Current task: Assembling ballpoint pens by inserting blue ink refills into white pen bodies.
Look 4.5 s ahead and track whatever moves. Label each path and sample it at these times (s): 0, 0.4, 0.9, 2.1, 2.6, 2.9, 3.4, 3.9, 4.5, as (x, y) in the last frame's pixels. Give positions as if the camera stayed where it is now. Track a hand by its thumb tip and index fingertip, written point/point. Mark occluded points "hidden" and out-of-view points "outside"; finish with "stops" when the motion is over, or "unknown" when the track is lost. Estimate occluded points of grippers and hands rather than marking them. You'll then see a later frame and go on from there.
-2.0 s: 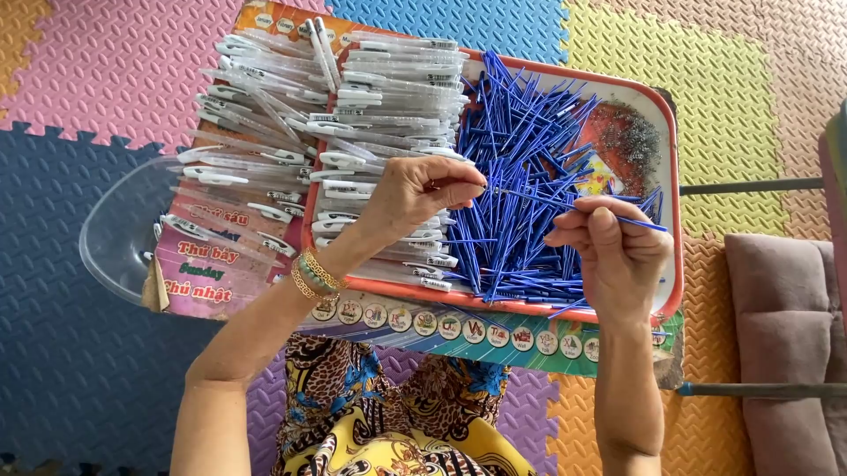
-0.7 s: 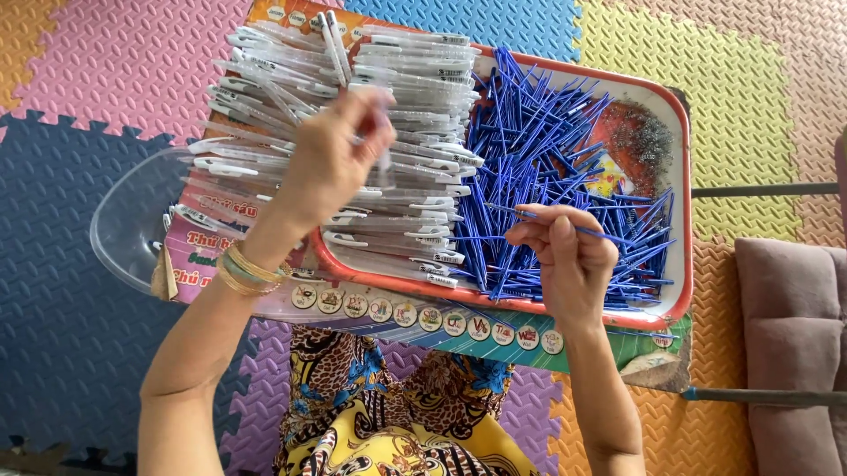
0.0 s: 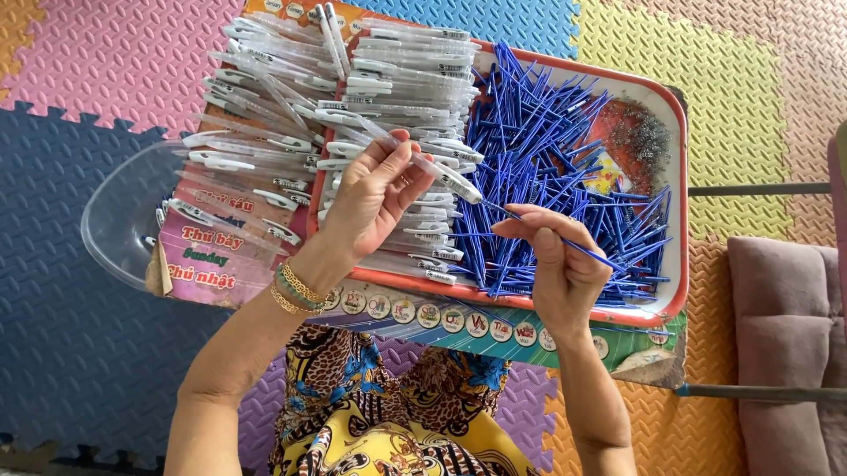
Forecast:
blue ink refill: (556, 235) (551, 226) (589, 216) hidden hidden hidden hidden hidden hidden
clear pen body with white clip: (420, 160) (426, 161) (488, 201) (466, 209) (469, 227) (467, 230) (466, 234) (471, 230) (472, 226)
dark blue pen plunger: hidden hidden hidden hidden (567, 211) (561, 213) (559, 219) (551, 217) (533, 214)
left hand: (401, 144)/(404, 136) (405, 143)/(407, 142) (495, 217)/(502, 175) (476, 221)/(490, 190) (474, 230)/(497, 205) (472, 233)/(497, 205) (471, 235)/(500, 219) (476, 229)/(502, 223) (475, 227)/(500, 213)
right hand: (546, 228)/(526, 221) (535, 214)/(514, 210) (555, 207)/(540, 197) (571, 196)/(569, 183) (608, 209)/(606, 200) (587, 214)/(587, 200) (580, 215)/(578, 203) (560, 214)/(564, 201) (547, 233)/(532, 208)

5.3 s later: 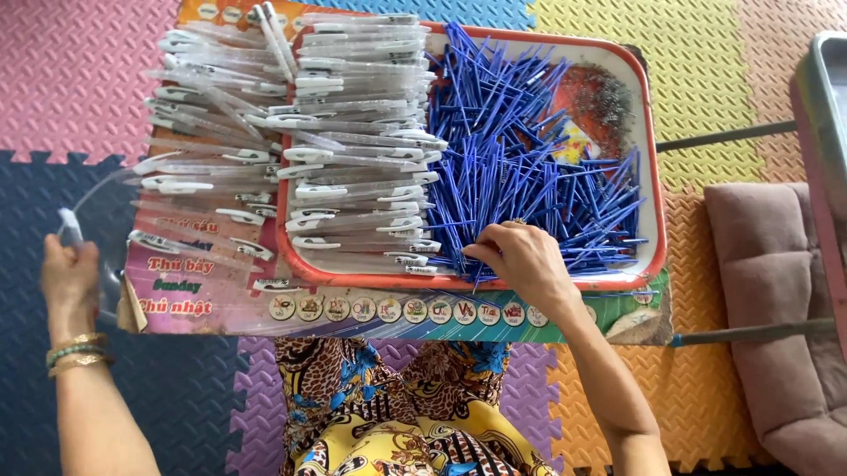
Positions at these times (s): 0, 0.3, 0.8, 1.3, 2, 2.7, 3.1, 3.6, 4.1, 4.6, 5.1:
blue ink refill: hidden hidden hidden (587, 164) (558, 181) (536, 191) (543, 189) (535, 214) (534, 215) hidden hidden
clear pen body with white clip: hidden hidden hidden hidden hidden hidden (336, 160) (386, 154) (435, 177) (404, 194) (414, 195)
left hand: (87, 245)/(75, 245) (85, 187)/(34, 161) (385, 172)/(396, 150) (496, 197)/(503, 186) (497, 202)/(503, 194) (351, 195)/(344, 168) (370, 163)/(369, 118) (394, 150)/(395, 142) (429, 199)/(439, 213) (429, 204)/(435, 179) (435, 205)/(441, 182)
right hand: (467, 250)/(484, 251) (529, 222)/(543, 195) (517, 165)/(525, 162) (575, 167)/(570, 161) (546, 179)/(544, 178) (522, 191)/(520, 187) (528, 187)/(526, 184) (504, 207)/(509, 206) (501, 201)/(507, 200) (567, 156)/(560, 136) (600, 157)/(600, 145)

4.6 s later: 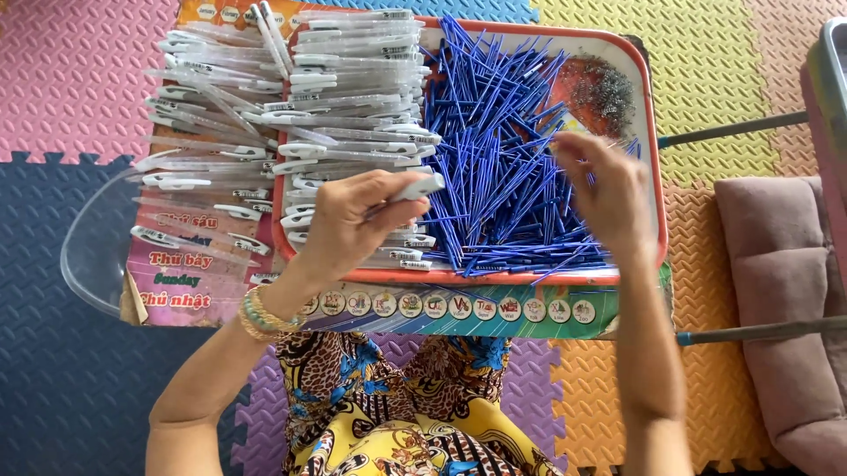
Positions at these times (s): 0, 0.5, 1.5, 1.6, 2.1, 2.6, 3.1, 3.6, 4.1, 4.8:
clear pen body with white clip: (397, 197) (407, 198) (416, 211) (419, 212) (417, 217) (416, 213) (307, 184) (199, 216) (341, 229) (342, 237)
dark blue pen plunger: hidden (593, 144) (533, 192) (520, 196) (504, 205) (490, 199) (352, 186) (233, 174) (387, 207) (383, 204)
left hand: (423, 207)/(427, 181) (429, 207)/(435, 185) (436, 216)/(452, 189) (438, 222)/(455, 191) (436, 230)/(450, 206) (433, 225)/(445, 202) (310, 195)/(326, 180) (229, 225)/(222, 200) (350, 239)/(357, 212) (348, 248)/(371, 224)
right hand: (563, 156)/(556, 137) (601, 157)/(600, 144) (560, 194)/(551, 186) (548, 195)/(538, 188) (507, 204)/(502, 199) (493, 206)/(518, 177) (496, 202)/(505, 157) (463, 196)/(456, 163) (393, 224)/(379, 185) (397, 213)/(375, 187)

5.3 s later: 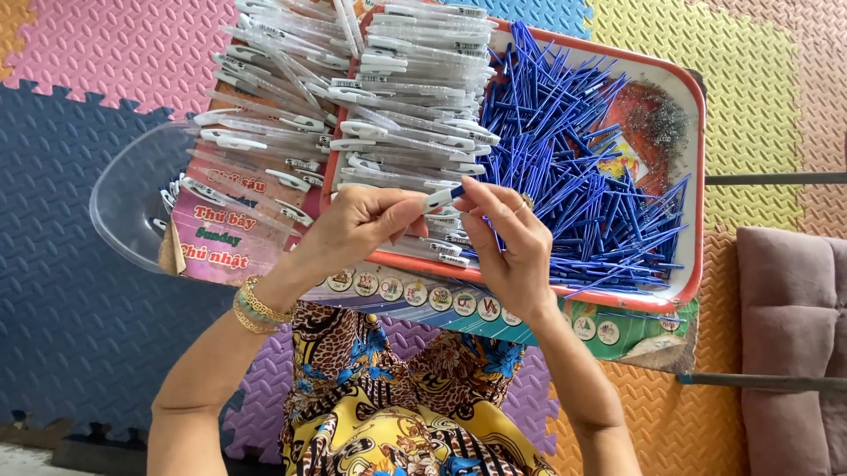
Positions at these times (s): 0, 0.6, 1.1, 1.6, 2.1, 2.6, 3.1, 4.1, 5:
clear pen body with white clip: (413, 209) (418, 208) (103, 157) hidden hidden hidden hidden hidden hidden
dark blue pen plunger: (458, 192) (460, 184) (78, 89) hidden hidden hidden hidden hidden hidden
blue ink refill: hidden hidden hidden hidden hidden (602, 226) (582, 234) (576, 249) (574, 247)
left hand: (415, 207)/(430, 225) (414, 195)/(427, 232) (98, 133)/(103, 124) (242, 106)/(248, 86) (523, 275)/(518, 268) (518, 261)/(513, 253) (511, 263)/(516, 263) (520, 235)/(525, 233) (519, 238)/(524, 236)
right hand: (464, 214)/(459, 181) (467, 206)/(464, 176) (555, 217)/(544, 205) (563, 205)/(552, 207) (595, 218)/(607, 215) (601, 228)/(598, 219) (586, 238)/(582, 226) (587, 254)/(579, 249) (587, 255)/(575, 249)

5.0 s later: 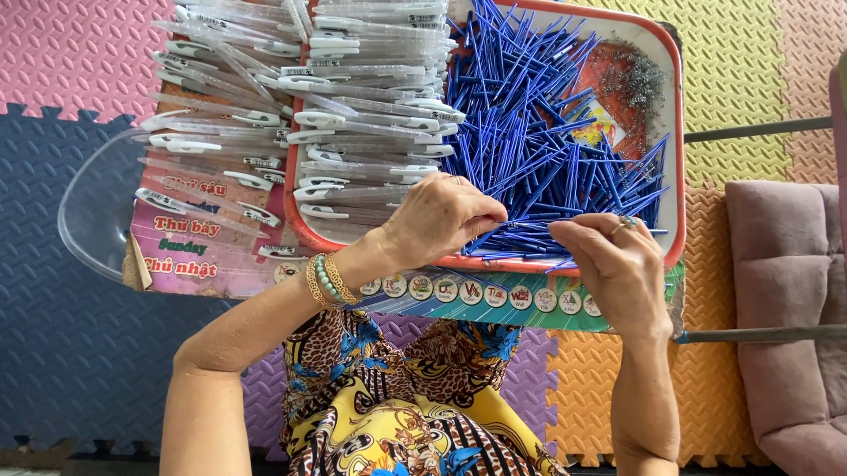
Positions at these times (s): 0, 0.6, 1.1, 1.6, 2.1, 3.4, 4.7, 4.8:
blue ink refill: (551, 227) (557, 258) (542, 217) (484, 189) (515, 157) hidden hidden hidden
clear pen body with white clip: hidden hidden hidden hidden (412, 185) (461, 177) (439, 197) (440, 195)
left hand: (494, 223)/(500, 221) (487, 215)/(494, 209) (440, 194)/(444, 180) (405, 206)/(408, 193) (428, 188)/(446, 168) (491, 189)/(502, 160) (470, 211)/(483, 181) (471, 208)/(484, 180)
right hand: (565, 235)/(552, 229) (528, 259)/(546, 261) (528, 214)/(516, 204) (467, 188)/(458, 180) (485, 159)/(482, 153) (528, 183)/(530, 173) (528, 176)/(518, 170) (520, 177)/(514, 168)

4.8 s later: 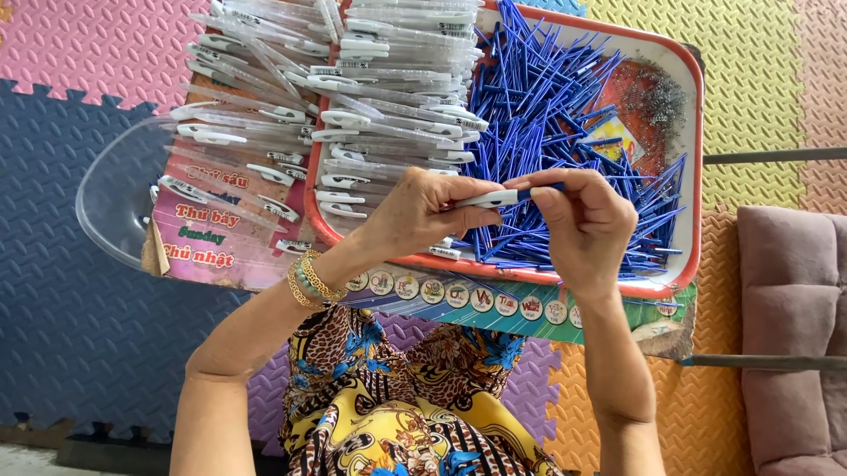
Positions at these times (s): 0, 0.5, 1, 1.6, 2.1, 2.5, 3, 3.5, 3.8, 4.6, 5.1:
clear pen body with white clip: (461, 202) (441, 200) (49, 145) hidden hidden hidden hidden hidden hidden hidden hidden
dark blue pen plunger: (539, 190) (497, 186) (39, 108) hidden hidden hidden hidden hidden hidden hidden hidden
blue ink refill: hidden hidden hidden (666, 186) (743, 234) (731, 231) (729, 216) (715, 224) (698, 219) (556, 195) (533, 170)
left hand: (491, 217)/(505, 189) (464, 211)/(481, 184) (61, 146)/(59, 139) (440, 158)/(451, 137) (620, 139)/(612, 151) (615, 140)/(609, 142) (618, 169)/(619, 167) (604, 184)/(604, 181) (601, 190)/(609, 187) (436, 180)/(439, 161) (441, 184)/(452, 171)
right hand: (542, 189)/(537, 180) (505, 209)/(498, 156) (504, 222)/(492, 209) (663, 197)/(681, 203) (785, 232)/(796, 227) (763, 231)/(773, 230) (777, 227)/(782, 232) (766, 235)/(774, 240) (744, 225)/(752, 227) (550, 191)/(541, 187) (524, 166)/(510, 162)

